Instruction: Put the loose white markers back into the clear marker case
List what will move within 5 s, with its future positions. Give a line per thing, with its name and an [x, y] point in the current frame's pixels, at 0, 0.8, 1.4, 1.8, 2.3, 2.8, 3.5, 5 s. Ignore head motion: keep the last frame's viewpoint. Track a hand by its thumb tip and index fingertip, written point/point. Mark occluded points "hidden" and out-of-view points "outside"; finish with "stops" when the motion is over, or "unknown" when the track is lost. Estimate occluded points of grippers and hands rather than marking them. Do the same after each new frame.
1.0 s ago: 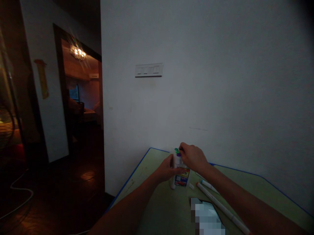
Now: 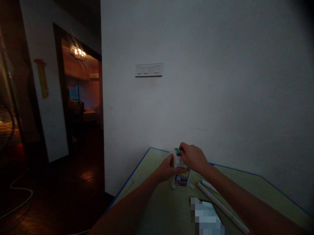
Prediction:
white marker with teal cap: [211, 188] [211, 188] [211, 188] [211, 188] [211, 188] [211, 188] [222, 190] [221, 191]
right hand: [181, 150]/[180, 152] [181, 151]/[180, 151] [181, 150]/[180, 151] [180, 150]/[179, 150] [181, 150]/[180, 150] [184, 145]/[180, 142] [220, 186]/[217, 187] [221, 189]/[218, 189]

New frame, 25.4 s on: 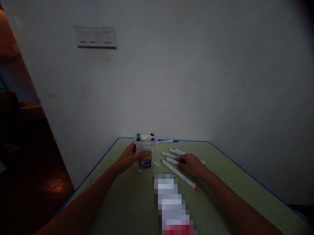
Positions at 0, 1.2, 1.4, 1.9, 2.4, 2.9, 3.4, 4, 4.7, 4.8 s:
white marker with pale cap: [176, 157] [176, 157] [176, 157] [176, 157] [176, 157] [176, 157] [176, 157] [181, 159] stops
right hand: [180, 164]/[180, 166] [179, 164]/[179, 166] [180, 164]/[179, 166] [180, 164]/[180, 167] [182, 168]/[178, 166] [182, 162]/[178, 158] [182, 165]/[178, 162] [187, 163]/[185, 162] [187, 159]/[188, 162] [189, 158]/[189, 161]

